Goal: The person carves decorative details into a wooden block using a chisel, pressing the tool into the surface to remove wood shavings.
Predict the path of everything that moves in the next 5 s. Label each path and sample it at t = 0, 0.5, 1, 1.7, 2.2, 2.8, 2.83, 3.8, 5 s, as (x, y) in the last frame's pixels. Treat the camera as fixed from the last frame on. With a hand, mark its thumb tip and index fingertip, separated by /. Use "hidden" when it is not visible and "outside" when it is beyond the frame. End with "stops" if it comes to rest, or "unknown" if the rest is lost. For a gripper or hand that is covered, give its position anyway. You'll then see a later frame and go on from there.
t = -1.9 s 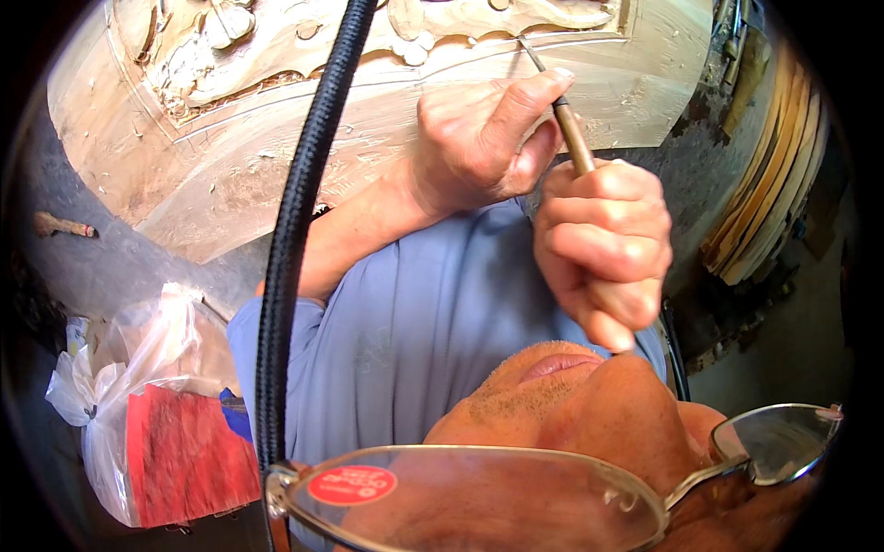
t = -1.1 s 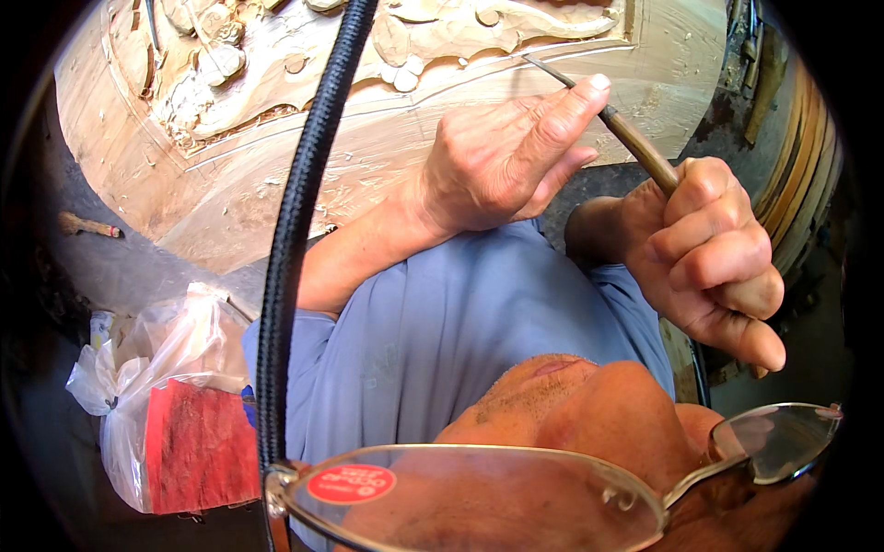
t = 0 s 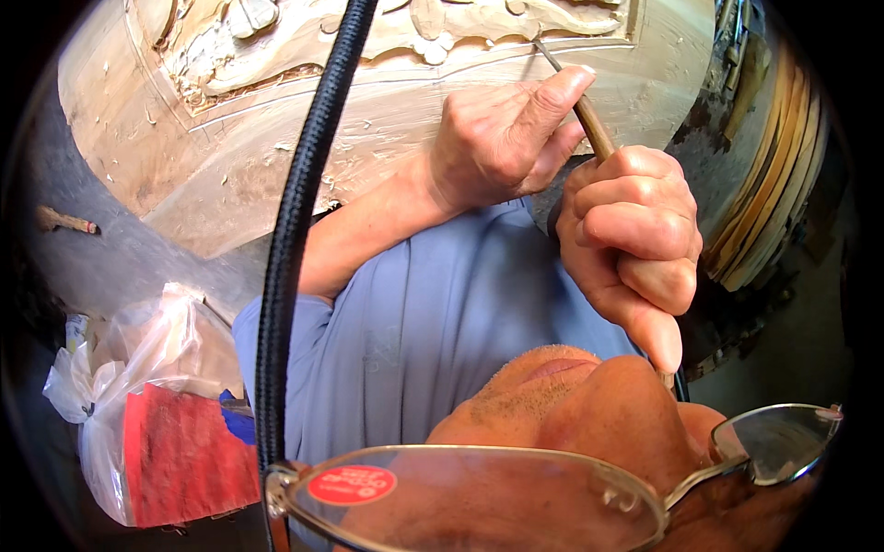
brown wooden-handled chisel: (604, 149) (654, 161) (657, 149) (631, 133) (655, 165) (664, 143) (665, 143) (640, 115) hidden
left hand: (567, 118)/(591, 77) (590, 139)/(611, 83) (590, 138)/(607, 74) (576, 127)/(590, 67) (590, 157)/(643, 76) (587, 162)/(624, 64) (586, 162)/(623, 63) (590, 129)/(606, 28) (461, 190)/(446, 173)
right hand: (661, 379)/(626, 260) (754, 353)/(700, 269) (774, 346)/(713, 258) (761, 312)/(698, 225) (733, 369)/(696, 274) (790, 316)/(723, 237) (790, 317)/(724, 237) (731, 185)/(665, 155) (735, 194)/(707, 174)

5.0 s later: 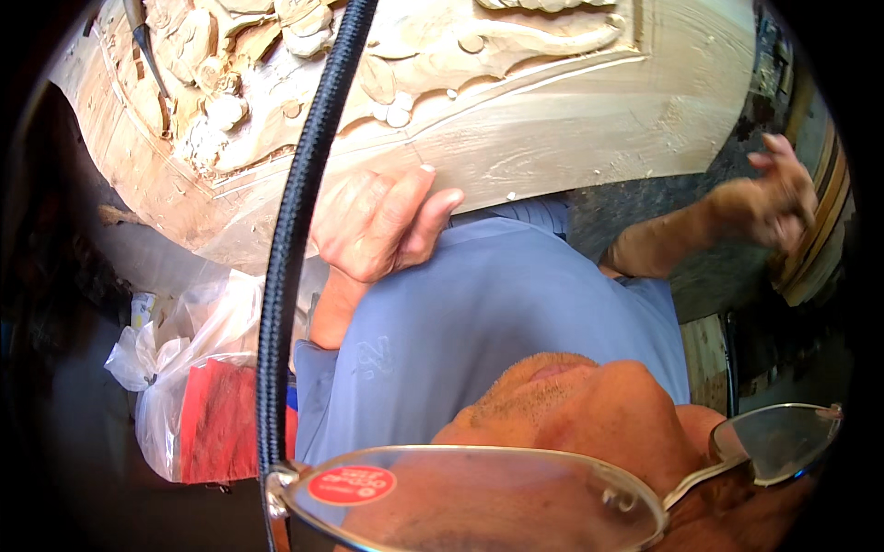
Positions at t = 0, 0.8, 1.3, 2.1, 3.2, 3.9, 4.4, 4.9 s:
tan-handled chisel with black collar: hidden (677, 43) (666, 33) (664, 56) (686, 66) (651, 3) (670, 15) hidden
left hand: (456, 185)/(431, 169) (608, 201)/(640, 107) (606, 194)/(632, 80) (599, 146)/(614, 64) (617, 208)/(657, 104) (623, 168)/(639, 71) (634, 162)/(651, 118) (495, 144)/(499, 127)

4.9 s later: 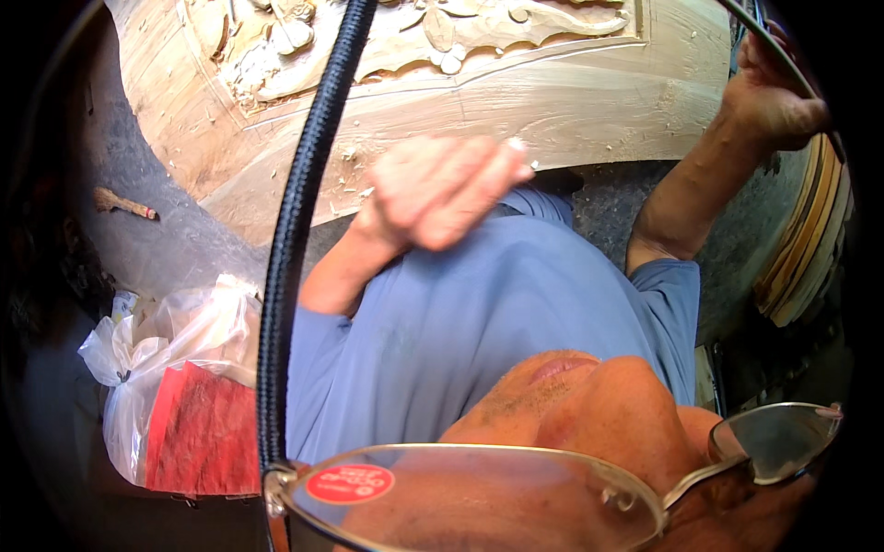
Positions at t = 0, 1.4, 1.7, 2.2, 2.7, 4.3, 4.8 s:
tan-handled chisel with black collar: (768, 41) (755, 69) (696, 170) outside hidden hidden hidden
left hand: (511, 162)/(519, 145) (527, 151)/(543, 116) (604, 187)/(621, 114) (506, 131)/(509, 95) (494, 119)/(496, 96) (486, 134)/(486, 118) (694, 142)/(715, 93)

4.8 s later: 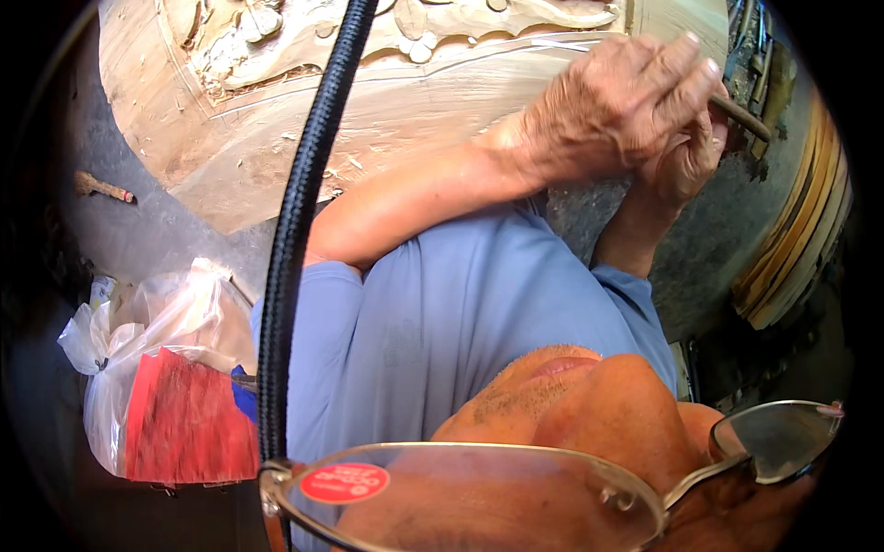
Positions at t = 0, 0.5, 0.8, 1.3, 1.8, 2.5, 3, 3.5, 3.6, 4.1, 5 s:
dark green-handled thin chisel: (680, 80) (664, 61) (663, 62) (663, 68) (687, 96) (677, 70) (610, 26) outside (363, 19) hidden hidden
left hand: (685, 120)/(706, 77) (659, 79)/(689, 37) (666, 89)/(694, 40) (649, 82)/(684, 41) (674, 116)/(706, 90) (649, 95)/(685, 43) (542, 24)/(571, 5) (514, 29)/(514, 21) (494, 31)/(503, 15) (519, 26)/(517, 2) (472, 36)/(468, 22)
right hand: (702, 101)/(707, 78) (779, 106)/(741, 66) (777, 98)/(745, 65) (777, 107)/(743, 76) (810, 185)/(775, 137) (807, 148)/(760, 92) (755, 103)/(750, 61) (443, 59)/(467, 22) (442, 62)/(470, 23) unknown

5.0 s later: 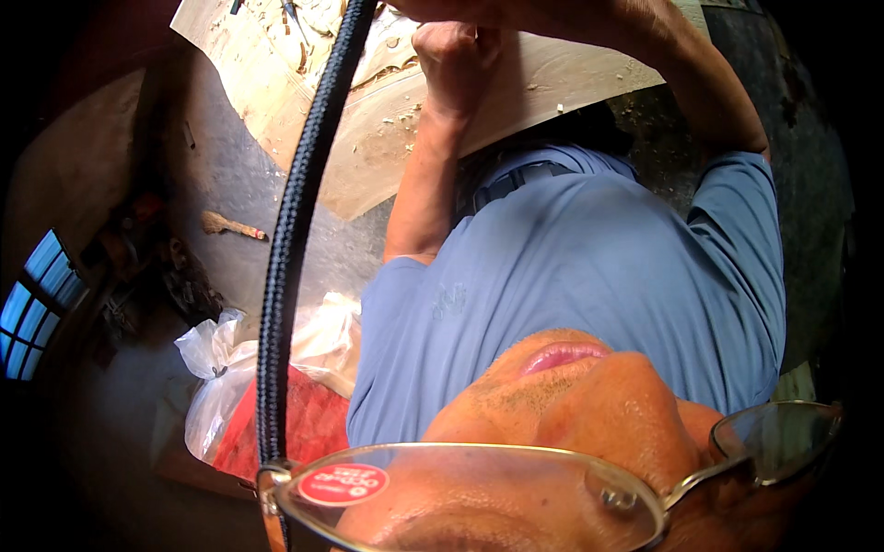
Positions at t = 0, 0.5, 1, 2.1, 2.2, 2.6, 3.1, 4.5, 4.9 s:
left hand: (484, 30)/(477, 22) (487, 19)/(473, 3) (476, 29)/(458, 20) (583, 81)/(539, 1) (583, 84)/(536, 1) (585, 88)/(536, 2) (585, 80)/(538, 1) (587, 70)/(555, 16) (607, 78)/(585, 22)
right hand: outside (417, 16)/outside unknown

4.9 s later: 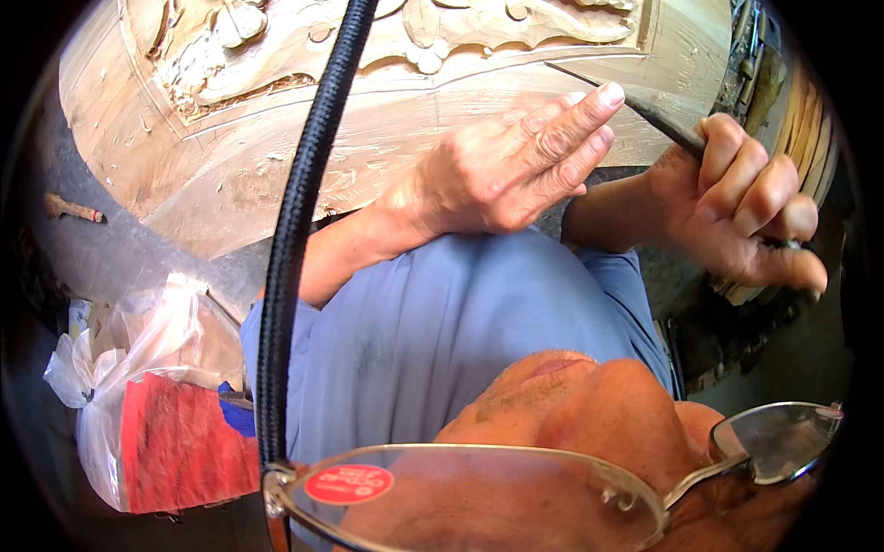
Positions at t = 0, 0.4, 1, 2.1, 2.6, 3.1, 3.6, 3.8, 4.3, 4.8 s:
dark green-handled thin chisel: (693, 145) (664, 141) (659, 90) (721, 156) (761, 185) (749, 187) (738, 181) (737, 188) (737, 182) (747, 197)
left hand: (582, 173)/(609, 132) (579, 170)/(597, 131) (572, 163)/(585, 118) (609, 199)/(644, 162) (571, 153)/(586, 123) (633, 205)/(672, 169) (632, 215)/(678, 163) (629, 219)/(676, 170) (630, 225)/(671, 176) (619, 239)/(628, 199)
right hand: (807, 302)/(757, 234) (767, 359)/(718, 238) (833, 205)/(755, 169) (824, 272)/(774, 237) (834, 315)/(799, 266) (818, 331)/(808, 277) (812, 329)/(800, 263) (790, 360)/(789, 290) (811, 324)/(798, 260) (812, 333)/(800, 279)

